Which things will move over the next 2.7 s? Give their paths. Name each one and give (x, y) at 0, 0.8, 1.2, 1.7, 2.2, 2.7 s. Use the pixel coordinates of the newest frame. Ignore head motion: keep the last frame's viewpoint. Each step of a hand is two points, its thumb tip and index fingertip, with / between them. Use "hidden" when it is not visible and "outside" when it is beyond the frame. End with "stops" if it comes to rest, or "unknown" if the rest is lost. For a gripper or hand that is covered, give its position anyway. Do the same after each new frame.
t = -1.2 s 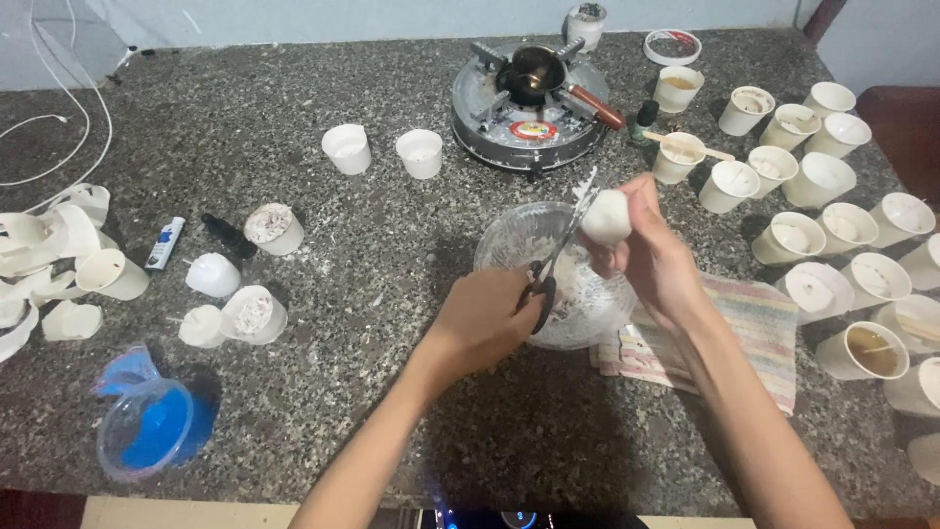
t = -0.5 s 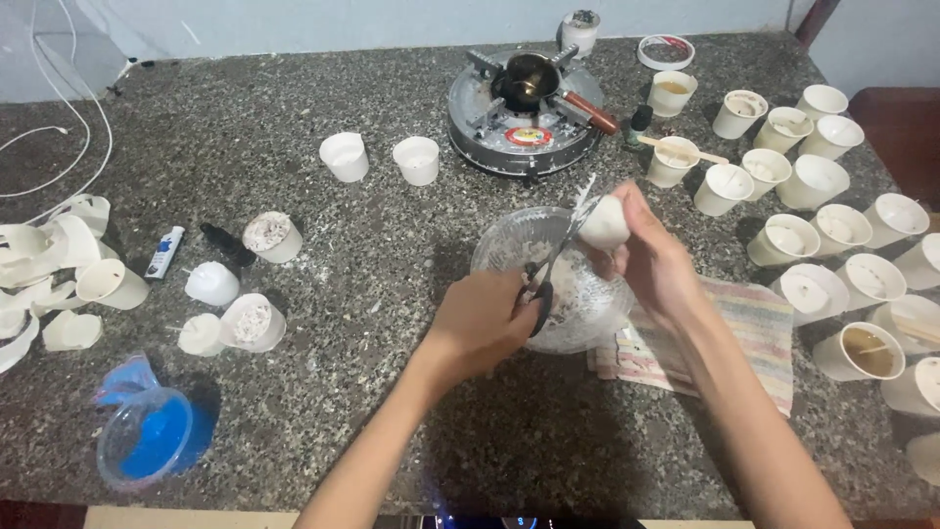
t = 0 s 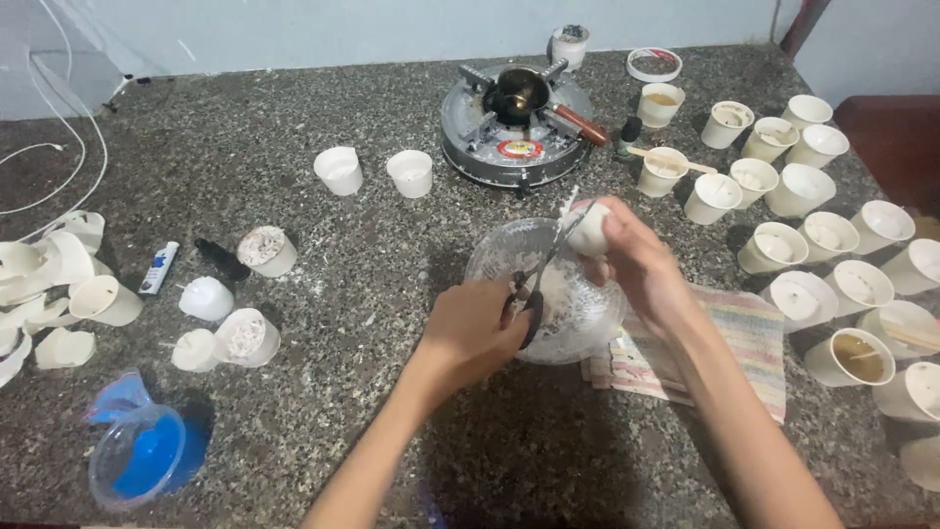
left hand: (525, 308)/(512, 306) (525, 307)/(505, 300) (523, 310)/(511, 296) (525, 309)/(502, 282) (518, 302)/(505, 298) (537, 305)/(503, 302)
right hand: (605, 218)/(576, 214) (581, 237)/(579, 187) (582, 238)/(588, 185) (582, 242)/(581, 188) (576, 245)/(583, 186) (588, 231)/(578, 190)

